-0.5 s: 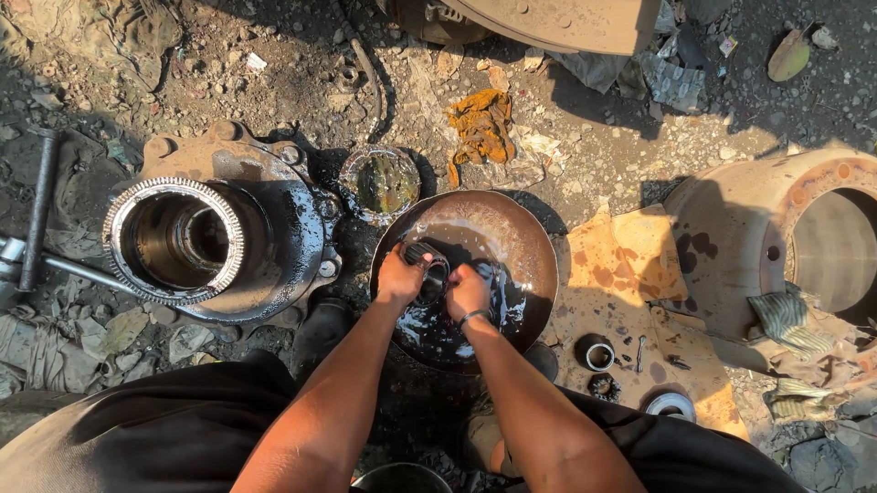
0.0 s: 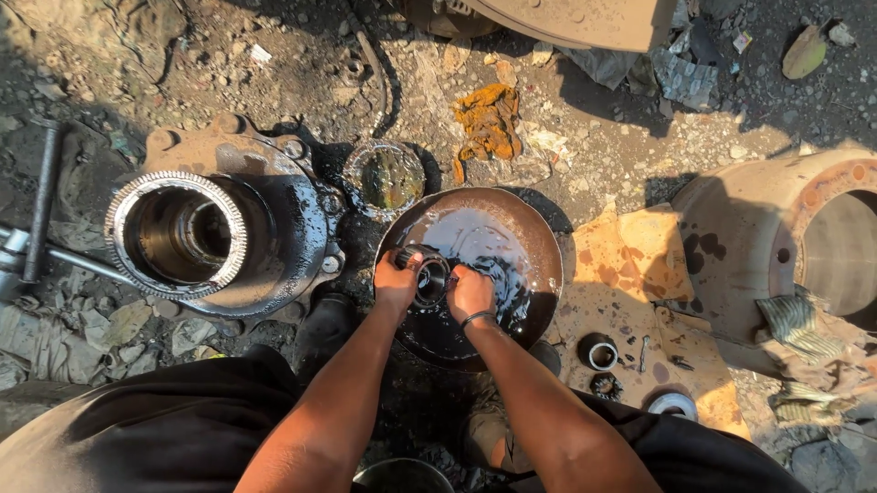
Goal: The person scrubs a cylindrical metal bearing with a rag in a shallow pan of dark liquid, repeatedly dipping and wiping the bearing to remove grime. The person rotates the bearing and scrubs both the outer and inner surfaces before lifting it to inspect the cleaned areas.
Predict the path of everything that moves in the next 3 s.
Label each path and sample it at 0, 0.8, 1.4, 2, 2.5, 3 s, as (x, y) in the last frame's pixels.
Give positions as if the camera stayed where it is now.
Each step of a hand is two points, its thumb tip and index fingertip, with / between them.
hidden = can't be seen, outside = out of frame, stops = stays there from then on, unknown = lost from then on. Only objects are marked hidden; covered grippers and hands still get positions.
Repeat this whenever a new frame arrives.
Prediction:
small dark oil-soaked rag: (452, 281) (450, 265) (445, 262) (457, 287) (459, 294) (441, 299)
right hand: (454, 281)/(453, 279) (455, 273)/(460, 263) (454, 261)/(451, 255) (454, 291)/(458, 292) (457, 293)/(459, 293) (436, 298)/(433, 297)

